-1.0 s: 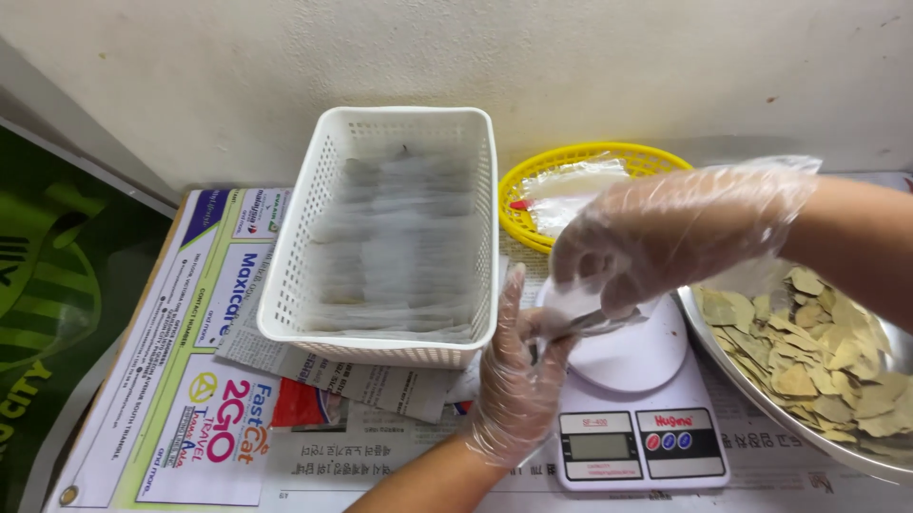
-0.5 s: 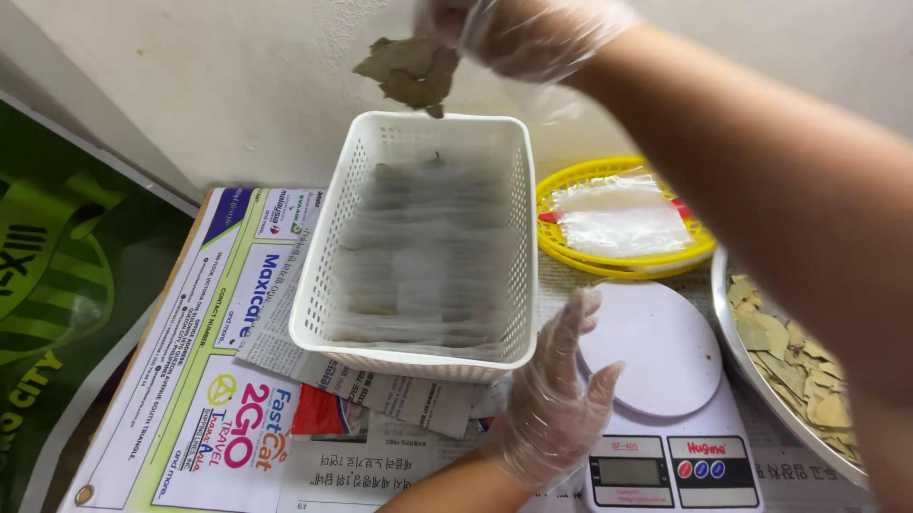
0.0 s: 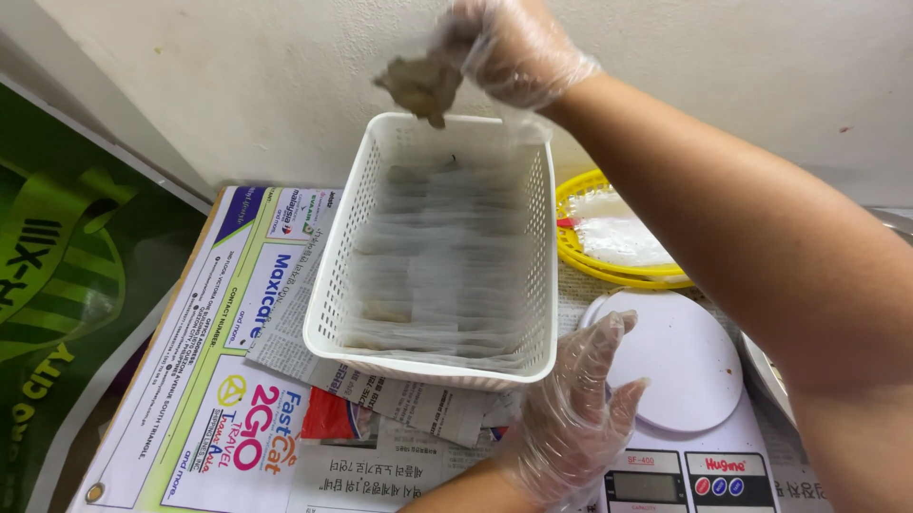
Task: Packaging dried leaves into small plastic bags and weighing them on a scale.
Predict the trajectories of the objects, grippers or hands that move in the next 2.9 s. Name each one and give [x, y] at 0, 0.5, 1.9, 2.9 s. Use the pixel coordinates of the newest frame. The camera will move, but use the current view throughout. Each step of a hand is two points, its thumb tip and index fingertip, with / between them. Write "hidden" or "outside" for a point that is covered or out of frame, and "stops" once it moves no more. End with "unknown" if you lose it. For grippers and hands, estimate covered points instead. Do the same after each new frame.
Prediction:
small plastic bag filled with dried leaves: [422, 86] [431, 131] [473, 167] [473, 167]
empty clear plastic bag: [616, 232] [616, 232] [616, 232] [676, 199]
left hand: [638, 375]/[613, 326] [640, 374]/[618, 329] [640, 372]/[615, 338] [653, 380]/[667, 344]
right hand: [457, 57]/[442, 70] [466, 100]/[437, 109] [619, 115]/[612, 127] [741, 180]/[731, 174]

